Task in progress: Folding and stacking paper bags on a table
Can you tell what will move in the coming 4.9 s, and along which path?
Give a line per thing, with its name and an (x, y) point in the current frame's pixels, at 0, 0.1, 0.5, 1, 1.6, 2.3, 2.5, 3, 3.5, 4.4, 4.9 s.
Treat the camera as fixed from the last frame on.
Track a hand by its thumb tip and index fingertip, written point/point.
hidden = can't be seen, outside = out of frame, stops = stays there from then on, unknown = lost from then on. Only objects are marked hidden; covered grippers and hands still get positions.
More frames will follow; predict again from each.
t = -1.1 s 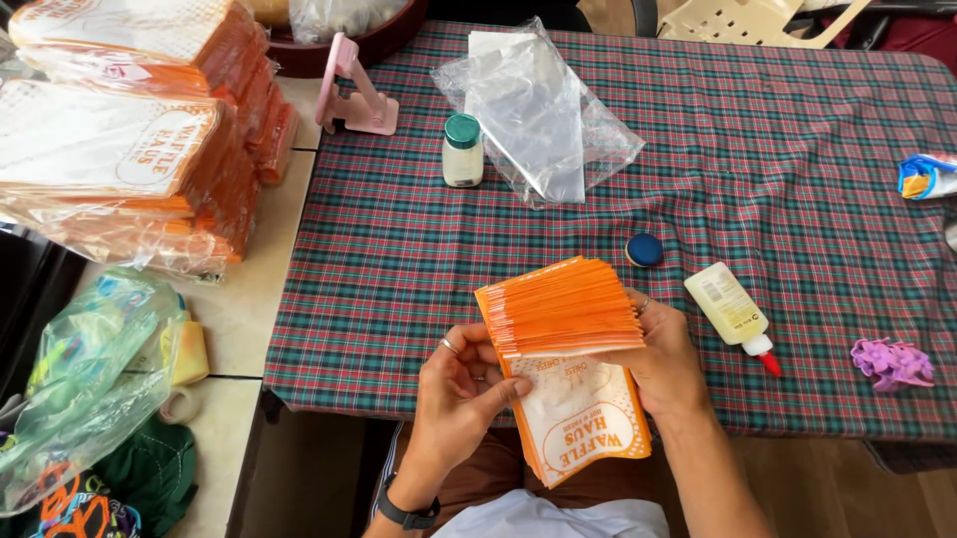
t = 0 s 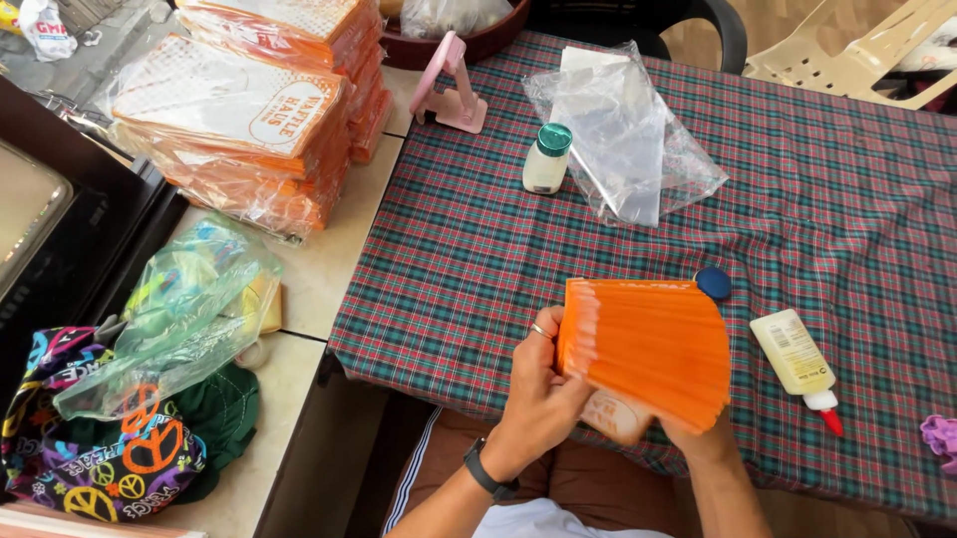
stack of orange and white paper bags: (643, 356) (634, 361) (605, 424) (588, 429) (543, 321) (531, 329) (545, 334) (504, 326) (443, 298) (422, 288) (407, 284)
left hand: (602, 356)/(593, 329) (614, 373)/(589, 323) (594, 494)/(546, 295) (539, 429)/(536, 375) (449, 334)/(451, 304) (502, 353)/(458, 271) (493, 347)/(469, 285) (417, 320)/(392, 270) (270, 345)/(255, 327) (380, 300)/(374, 263) (384, 291)/(378, 239)
right hand: (645, 375)/(649, 350) (642, 383)/(646, 352) (593, 417)/(581, 378) (611, 432)/(599, 399) (613, 339)/(638, 267) (560, 365)/(570, 339) (588, 351)/(603, 317) (558, 338)/(554, 309) (481, 315)/(485, 280) (441, 304)/(462, 265) (430, 279)/(449, 217)

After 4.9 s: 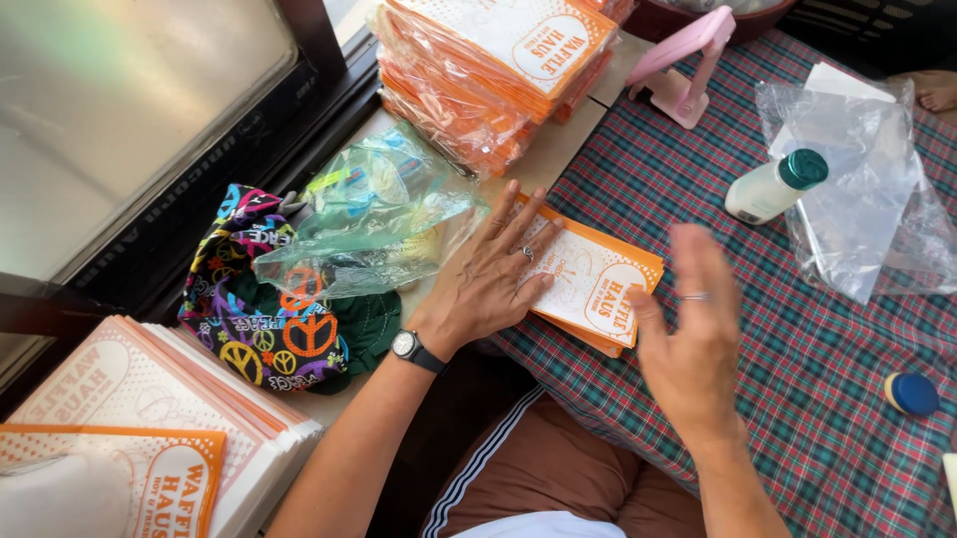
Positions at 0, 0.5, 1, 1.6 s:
left hand: (553, 276)/(567, 219) (564, 289)/(556, 203) (548, 275)/(547, 216) (549, 287)/(542, 203)
right hand: (628, 289)/(684, 231) (568, 322)/(608, 249) (589, 337)/(616, 256) (612, 336)/(617, 268)

